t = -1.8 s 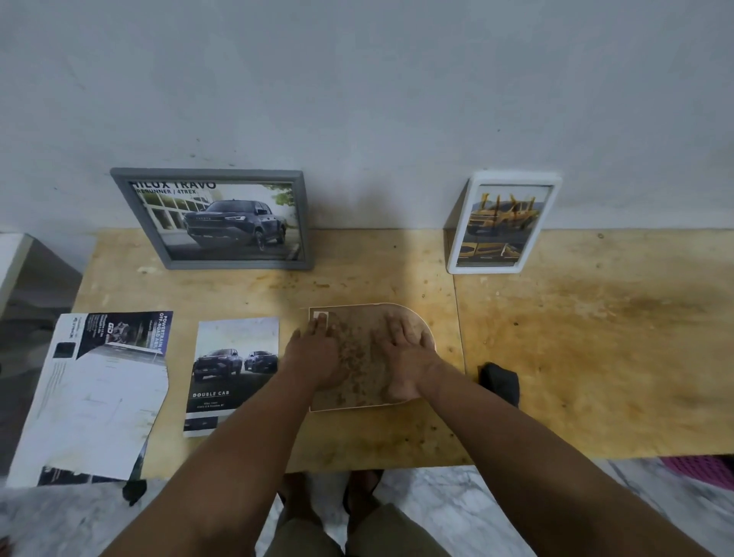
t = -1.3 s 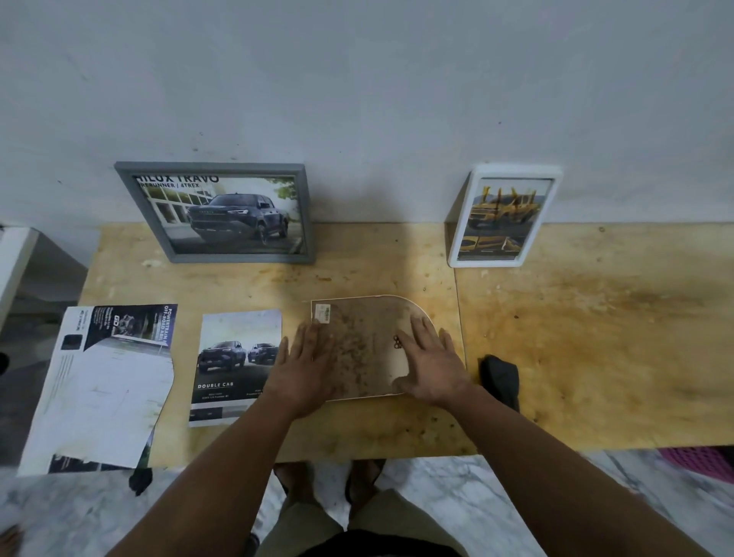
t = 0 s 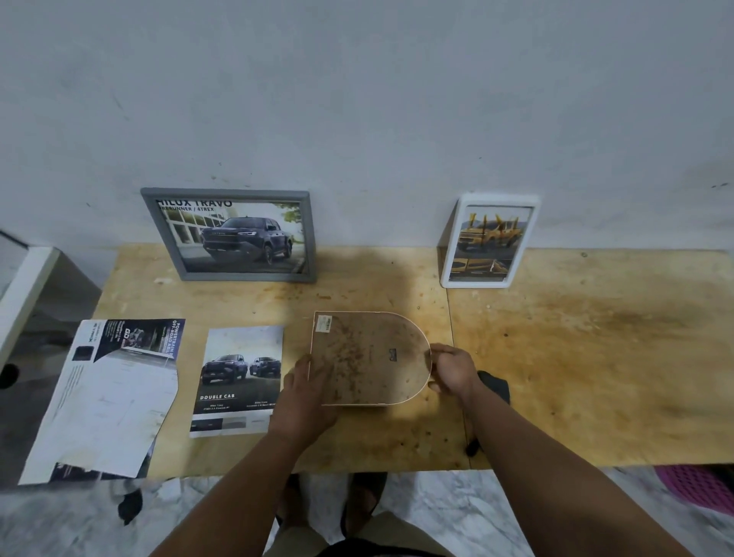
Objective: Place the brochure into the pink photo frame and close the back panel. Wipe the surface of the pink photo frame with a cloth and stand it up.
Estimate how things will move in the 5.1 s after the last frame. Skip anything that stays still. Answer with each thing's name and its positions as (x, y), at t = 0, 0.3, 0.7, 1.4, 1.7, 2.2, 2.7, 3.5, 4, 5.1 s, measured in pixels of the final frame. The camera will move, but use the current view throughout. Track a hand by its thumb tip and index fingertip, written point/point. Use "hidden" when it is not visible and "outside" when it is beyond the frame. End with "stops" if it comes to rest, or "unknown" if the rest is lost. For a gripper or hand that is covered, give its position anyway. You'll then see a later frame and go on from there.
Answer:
pink arched photo frame: (369, 358) (376, 337) (366, 299) (355, 342) (354, 344) stops
black cloth: (495, 389) (495, 389) (495, 389) (495, 389) (491, 415) (485, 409) (454, 358) (363, 296) (329, 313) (342, 297)
left hand: (336, 415)/(327, 364) (337, 370)/(337, 346) (329, 311)/(332, 323) (320, 370)/(325, 376) (327, 374)/(318, 376) (333, 384)/(308, 372) (333, 394)/(314, 365) (351, 395)/(311, 339) stops
right hand: (436, 363)/(425, 353) (445, 339)/(434, 347) (435, 316)/(424, 320) (483, 371)/(475, 364) (488, 399)/(515, 402) (480, 397)/(489, 401) (448, 356)/(449, 351) (365, 297)/(365, 300) (340, 330)/(336, 319) (346, 304)/(342, 292)

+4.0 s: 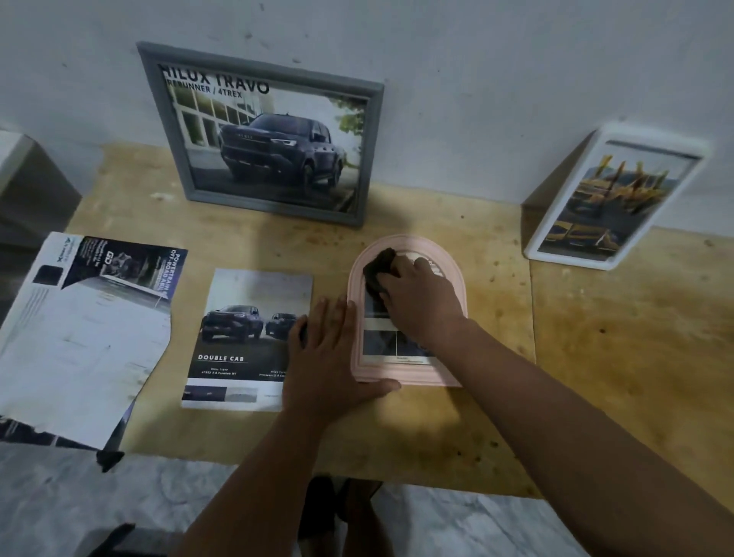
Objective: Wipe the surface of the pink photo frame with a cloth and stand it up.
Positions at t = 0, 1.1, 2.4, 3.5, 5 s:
black cloth: (378, 270) (402, 254) (415, 270) (433, 337) (418, 257)
right hand: (391, 294)/(385, 280) (408, 260)/(402, 244) (419, 300)/(409, 276) (444, 338)/(437, 330) (426, 272)/(419, 260)

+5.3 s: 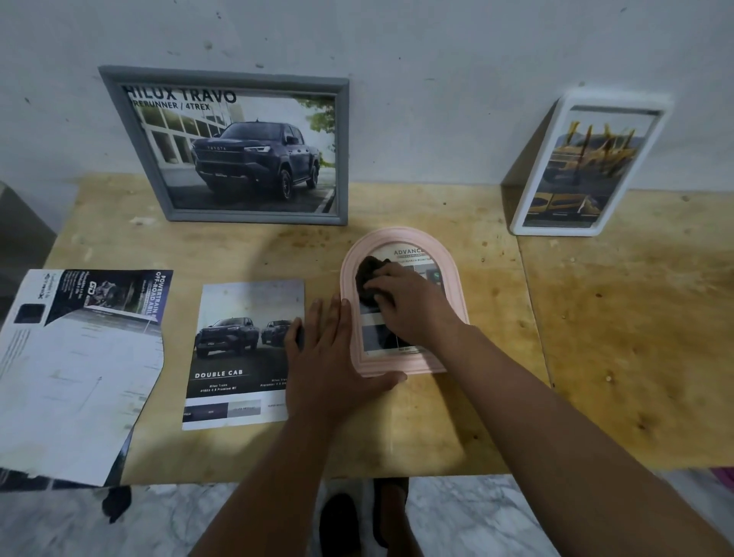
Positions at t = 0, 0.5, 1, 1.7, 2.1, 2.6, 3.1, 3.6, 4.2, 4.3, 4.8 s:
pink arched photo frame: (401, 303) (404, 302) (403, 303) (403, 303) (404, 303) (404, 305) (408, 300) (402, 304) (432, 224) (442, 188) (438, 156)
black cloth: (368, 277) (400, 344) (421, 349) (372, 285) (472, 325) (548, 345) (565, 353) stops
left hand: (403, 371)/(342, 304) (403, 372)/(342, 305) (405, 372)/(342, 304) (403, 371)/(342, 305) (403, 373)/(342, 305) (406, 370)/(342, 306) (409, 348)/(348, 292) (380, 288)/(352, 299) (413, 211)/(378, 208) (425, 182)/(390, 176) (419, 161)/(372, 136)
right hand: (379, 299)/(368, 289) (420, 344)/(396, 344) (408, 333)/(408, 340) (383, 302)/(369, 289) (476, 306)/(457, 306) (565, 329)/(565, 332) (569, 301)/(609, 300) (456, 301)/(463, 289) (480, 228)/(494, 219) (491, 199)/(506, 190) (483, 180)/(501, 159)

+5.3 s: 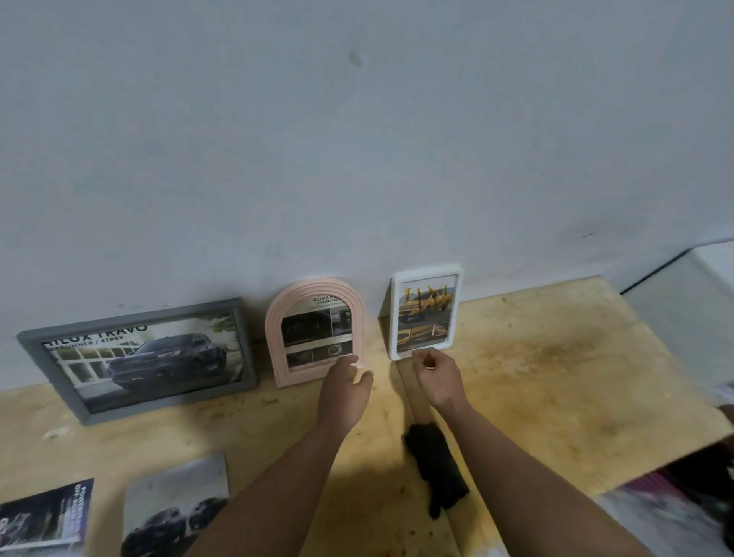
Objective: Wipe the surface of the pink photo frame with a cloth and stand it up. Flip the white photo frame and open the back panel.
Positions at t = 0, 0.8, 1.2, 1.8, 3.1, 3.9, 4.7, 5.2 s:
white photo frame: (424, 311) (437, 339) (384, 373) (303, 479) (316, 497) (318, 502) (321, 507) (322, 511)
brown back panel with stand: hidden hidden hidden (305, 450) (320, 480) (323, 485) (328, 482) (361, 434)
safety brochure with yellow picture on reverse: (424, 312) (436, 339) hidden hidden hidden hidden hidden (323, 507)
left hand: (368, 373)/(361, 358) (416, 350)/(415, 351) (361, 407)/(358, 404) (301, 526)/(313, 475) outside/(259, 510) outside/(260, 498) outside/(257, 498) outside/(259, 498)
right hand: (417, 363)/(410, 358) (465, 334)/(455, 335) (417, 359)/(405, 359) (368, 456)/(363, 452) (334, 495)/(358, 434) (340, 492)/(362, 440) (355, 452)/(367, 437) (390, 405)/(394, 412)

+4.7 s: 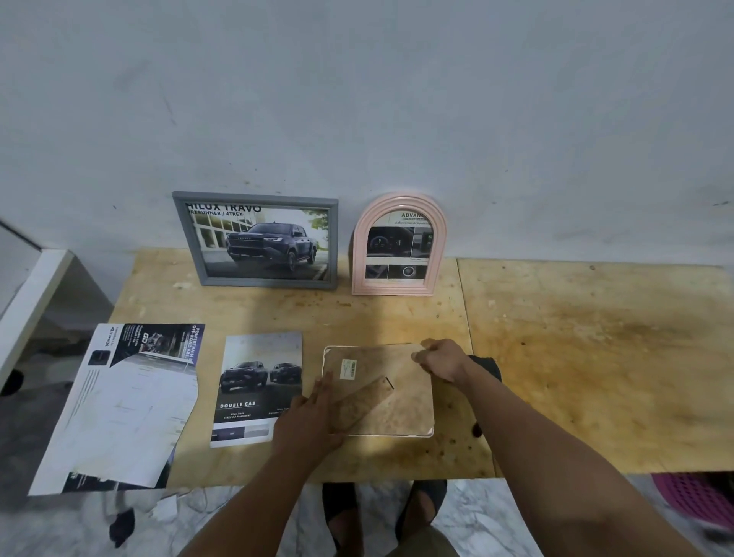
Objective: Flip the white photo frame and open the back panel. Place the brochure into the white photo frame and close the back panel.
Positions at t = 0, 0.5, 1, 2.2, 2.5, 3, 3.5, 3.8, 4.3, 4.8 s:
white photo frame: (377, 390) (378, 394) (380, 390) (381, 390) (379, 395) (358, 405) stops
brown back panel with stand: (378, 389) (418, 352) (521, 316) stops
safety brochure with yellow picture on reverse: hidden (376, 397) (376, 397) (379, 391) (384, 380) (396, 365) (267, 349) (145, 389) (132, 421) (137, 424)
left hand: (344, 434)/(326, 368) (345, 437)/(328, 369) (348, 432)/(337, 381) (349, 431)/(334, 380) (350, 434)/(331, 379) (332, 377)/(343, 369) (219, 391)/(217, 387) (121, 447)/(115, 458) (144, 464)/(115, 455) (256, 462)/(247, 441)
right hand: (413, 359)/(425, 353) (457, 321)/(459, 329) (570, 294)/(577, 295) (415, 386)/(420, 358) (421, 377)/(428, 356) (437, 369)/(430, 356) (314, 347)/(312, 335) (193, 353)/(197, 337) (239, 370)/(235, 338) (281, 393)/(276, 337)

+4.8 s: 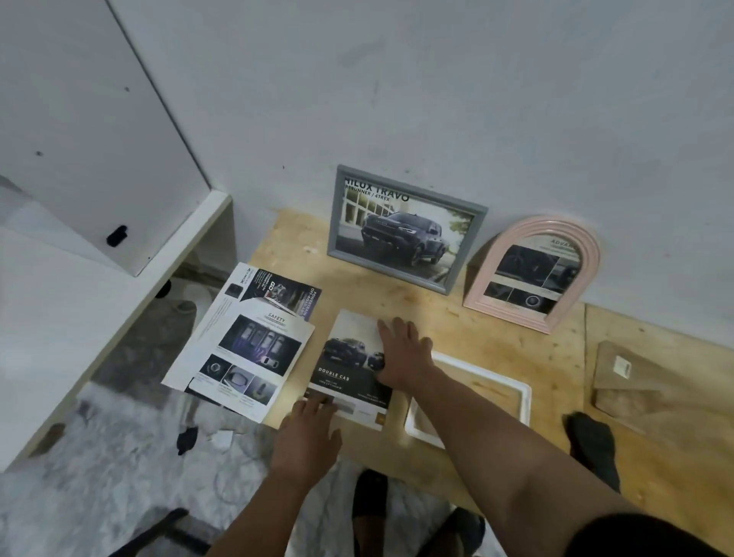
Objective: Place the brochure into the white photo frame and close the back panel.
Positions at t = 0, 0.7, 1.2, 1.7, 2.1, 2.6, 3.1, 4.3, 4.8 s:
Double Cab truck brochure: (353, 369) (421, 324) (474, 408) (468, 410) stops
left hand: (341, 432)/(336, 409) (373, 358)/(356, 355) (427, 419)/(425, 391) (422, 425)/(418, 395) (433, 429)/(433, 391) (426, 433)/(424, 403) (411, 439)/(421, 408) (434, 393)/(426, 374) (435, 395)/(427, 380)
right hand: (376, 377)/(383, 323) (476, 351)/(471, 345) (526, 441)/(524, 435) (522, 439)/(531, 422) (481, 440)/(487, 403) (486, 440)/(497, 403) (542, 423)/(540, 403) (645, 426)/(710, 446) (661, 431)/(715, 460)

